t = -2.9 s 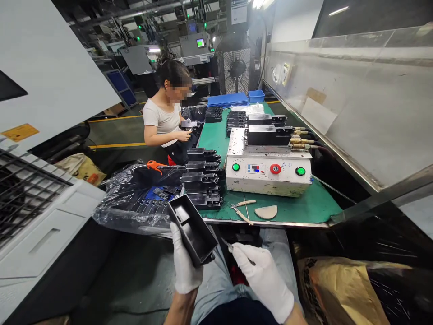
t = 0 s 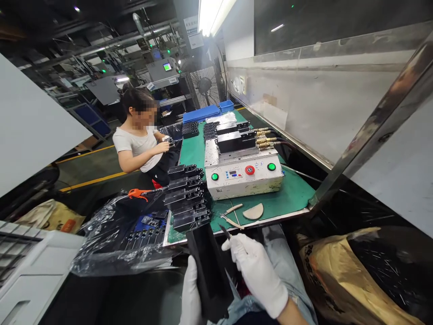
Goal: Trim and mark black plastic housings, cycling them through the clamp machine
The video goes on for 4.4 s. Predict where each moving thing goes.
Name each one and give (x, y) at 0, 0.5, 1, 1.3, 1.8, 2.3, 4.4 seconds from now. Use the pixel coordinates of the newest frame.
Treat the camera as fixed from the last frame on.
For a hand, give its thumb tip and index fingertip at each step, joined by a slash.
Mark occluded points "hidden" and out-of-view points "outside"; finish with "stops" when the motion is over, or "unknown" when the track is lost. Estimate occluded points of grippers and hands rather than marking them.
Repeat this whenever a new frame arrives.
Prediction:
black plastic housing: (216, 276) (217, 277) (211, 269) (204, 258) (199, 243) (220, 227) (262, 204)
black plastic housing: (192, 218) (192, 218) (192, 218) (192, 218) (192, 218) (192, 218) (166, 250)
trimming knife with cream handle: (229, 237) (215, 230) (211, 245) (209, 268) (224, 271) (235, 279) (193, 279)
right hand: (230, 236)/(223, 249) (214, 226)/(227, 243) (211, 240)/(224, 256) (212, 264)/(219, 278) (224, 267)/(235, 288) (244, 269)/(236, 292) (192, 277)/(195, 287)

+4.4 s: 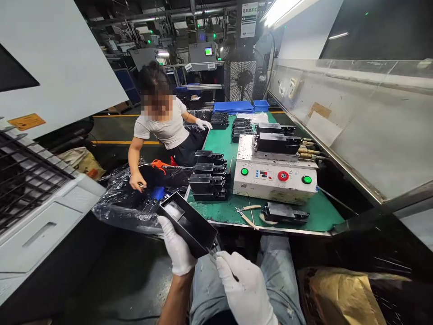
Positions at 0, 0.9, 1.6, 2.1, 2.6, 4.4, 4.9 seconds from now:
black plastic housing: (189, 226) (216, 259) (232, 265) (243, 269) (240, 267) (225, 263) (217, 241)
trimming knife with cream handle: (218, 260) (236, 261) (244, 245) (244, 246) (245, 253) (227, 249) (222, 291)
left hand: (159, 217)/(176, 205) (207, 222)/(220, 238) unknown
right hand: (221, 259)/(217, 268) (240, 258)/(242, 263) (250, 244)/(243, 257) (249, 248)/(238, 254) (250, 252)/(240, 262) (227, 247)/(241, 263) (225, 283)/(244, 297)

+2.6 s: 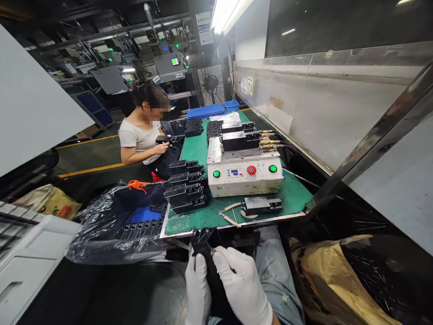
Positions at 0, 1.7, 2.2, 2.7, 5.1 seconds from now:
black plastic housing: (211, 271) (203, 267) (195, 249) (188, 236) (212, 264)
trimming knife with cream handle: (216, 255) (199, 257) (195, 302) (205, 283) (200, 218)
left hand: (200, 252)/(205, 249) (186, 232)/(207, 245) unknown
right hand: (218, 252)/(213, 265) (199, 253)/(216, 266) (198, 292)/(221, 300) (202, 282)/(209, 316) (289, 174)/(270, 175)

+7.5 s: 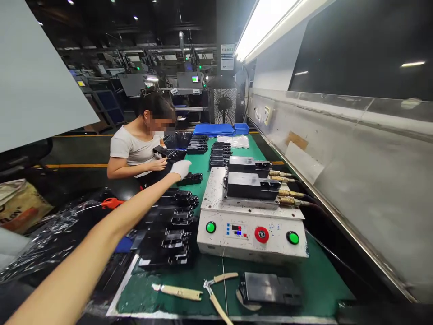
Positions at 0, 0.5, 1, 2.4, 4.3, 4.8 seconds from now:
black plastic housing: (270, 290) (278, 297) outside outside outside outside
left hand: (196, 161)/(193, 165) outside/(291, 303) outside/(201, 308) outside/(151, 310) outside outside

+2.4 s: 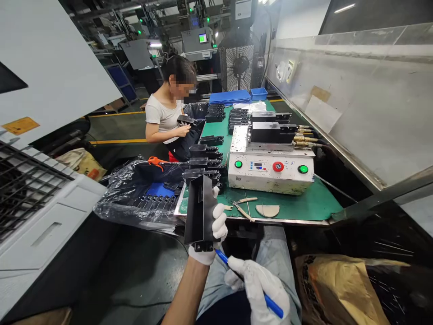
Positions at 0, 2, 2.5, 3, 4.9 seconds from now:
black plastic housing: (200, 213) (202, 257) (227, 249) (233, 252) (206, 138)
blue marker pen: (249, 283) (265, 206) (270, 214) (257, 214) (295, 223)
left hand: (205, 201)/(216, 187) (204, 235)/(227, 233) (232, 259)/(224, 228) (233, 269)/(231, 232) (208, 145)/(206, 127)
right hand: (246, 269)/(230, 260) (259, 195)/(250, 203) (259, 205)/(254, 215) (245, 205)/(241, 213) (291, 219)/(277, 225)

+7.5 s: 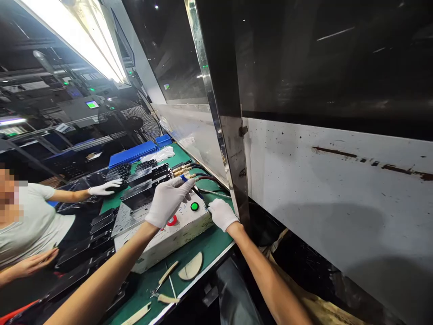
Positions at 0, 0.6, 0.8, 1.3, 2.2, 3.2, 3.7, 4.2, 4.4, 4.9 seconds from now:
blue marker pen: (192, 187) (200, 183) (201, 184) (204, 187) (207, 205) (206, 202) (207, 207) (207, 208) hidden hidden
black plastic housing: (141, 195) (141, 195) (141, 195) (141, 195) (141, 195) (141, 195) (141, 195) (141, 195) (141, 195) (133, 186)
black plastic housing: (148, 175) (148, 175) (148, 175) (148, 175) (148, 175) (148, 175) (148, 175) (148, 175) (148, 175) (135, 171)
left hand: (196, 179)/(190, 193) (203, 176)/(200, 187) (205, 176)/(200, 188) (208, 180)/(203, 191) (210, 198)/(204, 209) (207, 200)/(205, 204) (208, 193)/(205, 203) (210, 196)/(209, 204) (207, 194)/(205, 193) (141, 173)/(143, 167)
right hand: (209, 207)/(209, 210) (211, 214)/(208, 213) (210, 209)/(205, 204) (224, 203)/(220, 199) (212, 214)/(207, 212) (226, 203)/(214, 202) (215, 206)/(211, 199) (214, 206)/(211, 199) (217, 206)/(214, 202) (134, 188)/(132, 175)

